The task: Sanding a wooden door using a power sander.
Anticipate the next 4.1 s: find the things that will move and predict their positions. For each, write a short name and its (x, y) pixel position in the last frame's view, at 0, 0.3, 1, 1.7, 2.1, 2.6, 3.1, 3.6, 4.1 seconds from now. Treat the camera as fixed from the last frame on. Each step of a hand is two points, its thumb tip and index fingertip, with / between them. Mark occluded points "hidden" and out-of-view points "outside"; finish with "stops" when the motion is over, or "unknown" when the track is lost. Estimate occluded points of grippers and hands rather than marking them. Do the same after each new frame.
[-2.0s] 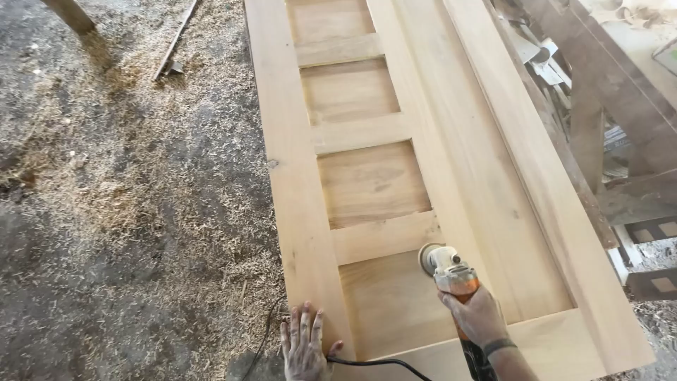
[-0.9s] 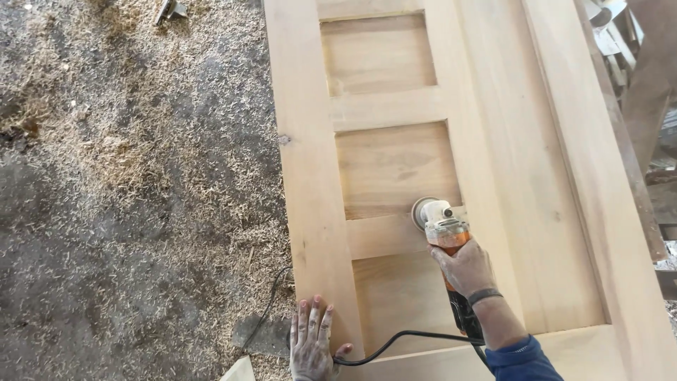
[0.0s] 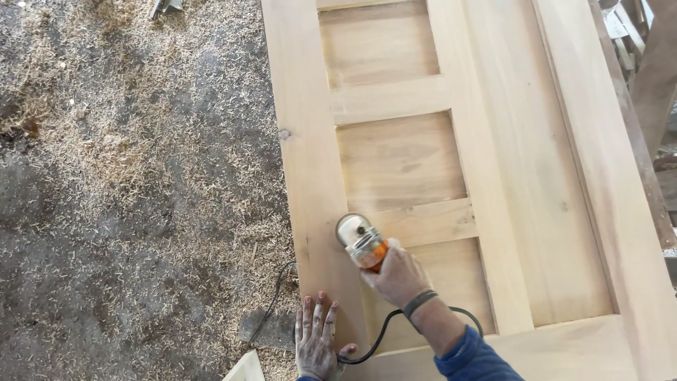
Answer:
orange corded power sander: (373, 256) (432, 246) (512, 252) (428, 268) (369, 271) (425, 273) (480, 267) (458, 259) (355, 265)
left hand: (359, 344)/(332, 300) (360, 344)/(333, 300) (360, 346)/(334, 303) (358, 346)/(334, 301) (355, 346)/(330, 302) (358, 347)/(333, 302) (360, 349)/(334, 303) (348, 354)/(329, 302) (324, 364)/(308, 315)
right hand: (363, 269)/(384, 253) (418, 258)/(440, 245) (488, 254)/(500, 252) (412, 276)/(435, 267) (362, 285)/(382, 269) (413, 285)/(435, 273) (463, 272)/(481, 265) (439, 267)/(458, 258) (349, 277)/(369, 263)

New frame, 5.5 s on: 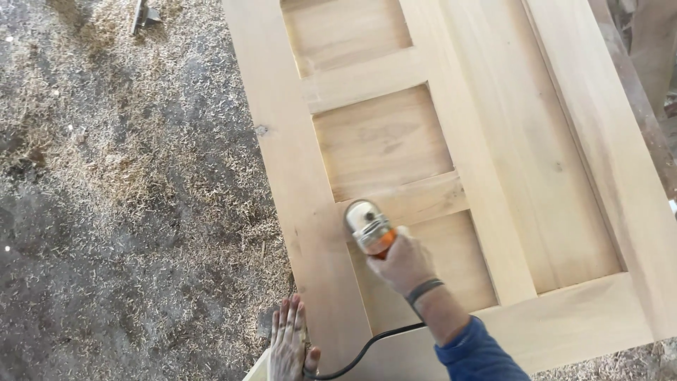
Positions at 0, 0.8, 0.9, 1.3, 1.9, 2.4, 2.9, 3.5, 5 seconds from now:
orange corded power sander: (380, 243) (408, 296) (400, 292) (388, 289) (442, 279) (479, 275) (460, 293) (404, 307) (475, 291)
left hand: (314, 345)/(297, 302) outside/(325, 341) outside/(324, 343) outside/(322, 353) outside/(343, 357) outside/(347, 363) outside/(345, 369) outside (513, 359)/(465, 304)
right hand: (370, 256)/(393, 239) (396, 310)/(417, 286) (388, 306)/(409, 285) (380, 305)/(397, 283) (427, 291)/(448, 272) (459, 285)/(479, 274) (441, 300)/(463, 287) (392, 319)/(414, 300) (453, 298)/(471, 288)

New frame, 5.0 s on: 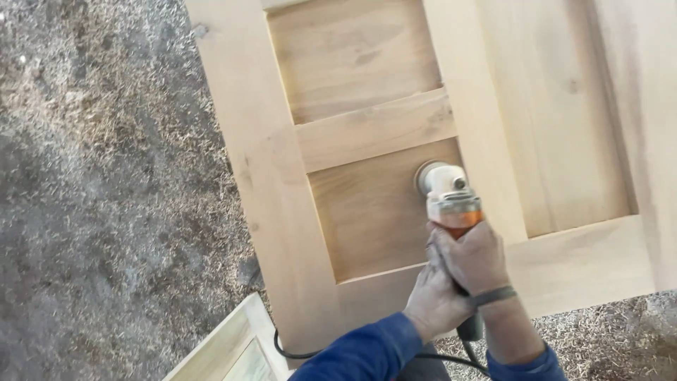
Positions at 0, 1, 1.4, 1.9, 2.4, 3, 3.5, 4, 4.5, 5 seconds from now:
orange corded power sander: (458, 220) (388, 263) (460, 234) (421, 276) (363, 288) (432, 286) (459, 262) (355, 278) (447, 237) (350, 248)
left hand: (490, 291)/(446, 235) (434, 319)/(423, 298) (495, 309)/(466, 258) (460, 342)/(427, 287) (415, 343)/(400, 315) (475, 354)/(463, 324) (497, 344)/(471, 288) (415, 330)/(410, 314) (478, 316)/(453, 265) (406, 303)/(396, 281)
right hand: (432, 227)/(455, 218) (369, 275)/(393, 258) (434, 244)/(462, 231) (396, 283)/(417, 268) (345, 302)/(373, 284) (409, 297)/(435, 278) (433, 271)/(460, 261) (346, 295)/(372, 273) (422, 246)/(447, 232) (336, 263)/(364, 244)

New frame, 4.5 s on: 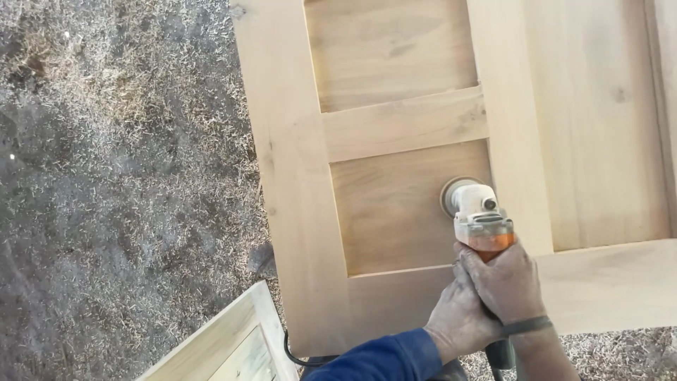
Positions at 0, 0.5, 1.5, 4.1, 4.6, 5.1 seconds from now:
orange corded power sander: (488, 241) (385, 247) (395, 237) (474, 182) (564, 247) (621, 287)
left hand: (519, 325)/(491, 270) (441, 307)/(431, 283) (454, 296)/(447, 278) unknown
right hand: (460, 249)/(487, 236) (372, 261)/(400, 244) (386, 246)/(412, 231) (456, 177)/(448, 160) unknown

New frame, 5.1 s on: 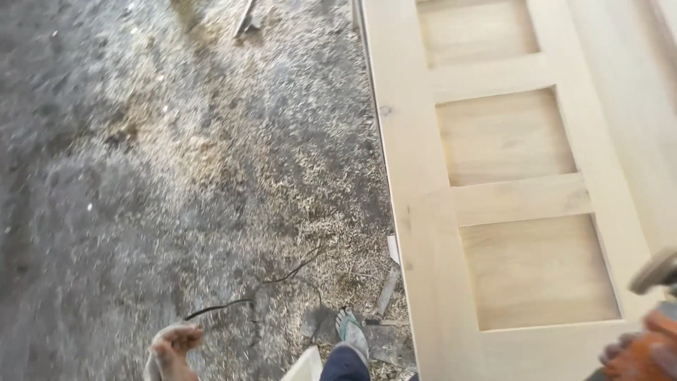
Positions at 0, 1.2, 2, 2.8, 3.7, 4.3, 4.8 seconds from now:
orange corded power sander: (651, 344) (505, 122) (544, 76) (537, 74) (509, 92) (611, 106) (546, 96)
left hand: (154, 341)/(191, 328) (314, 181)/(311, 179) (407, 103)/(401, 89) (418, 79)/(409, 73) (449, 62)/(452, 44) (450, 87)/(465, 56) (450, 51)/(451, 41)
right hand: (649, 302)/(642, 301) (487, 123)/(509, 123) (525, 76)/(551, 80) (517, 71)/(538, 81) (493, 91)/(517, 95) (584, 98)/(597, 107) (524, 89)/(541, 99)

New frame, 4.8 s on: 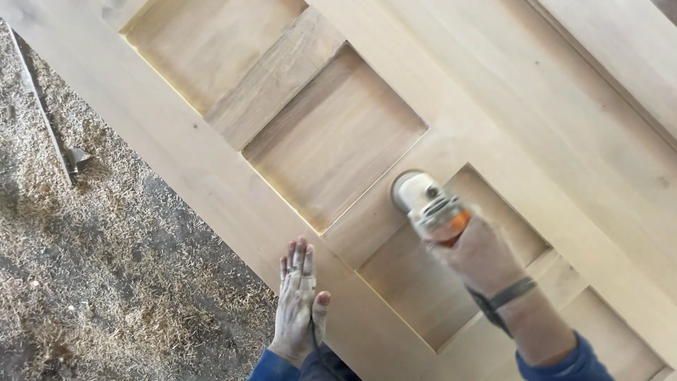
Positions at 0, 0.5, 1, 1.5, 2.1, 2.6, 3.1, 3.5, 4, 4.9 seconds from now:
orange corded power sander: (447, 225) (351, 270) (469, 169) (428, 225) (419, 308) (429, 289) (437, 270) (478, 232) (504, 221) (424, 306)
left hand: (325, 293)/(307, 243) (296, 310)/(272, 263) (359, 284)/(357, 239) (332, 293)/(320, 245) (331, 323)/(316, 278) (348, 325)/(333, 277) (348, 329)/(335, 277) (353, 330)/(341, 278) (354, 326)/(343, 277) (344, 337)/(338, 289)
right hand: (424, 242)/(443, 220) (346, 288)/(368, 261) (450, 185)/(467, 171) (410, 238)/(428, 219) (409, 326)/(422, 297) (422, 313)/(438, 281) (435, 296)/(446, 264) (458, 254)/(482, 226) (481, 241)/(500, 217) (420, 324)/(438, 298)

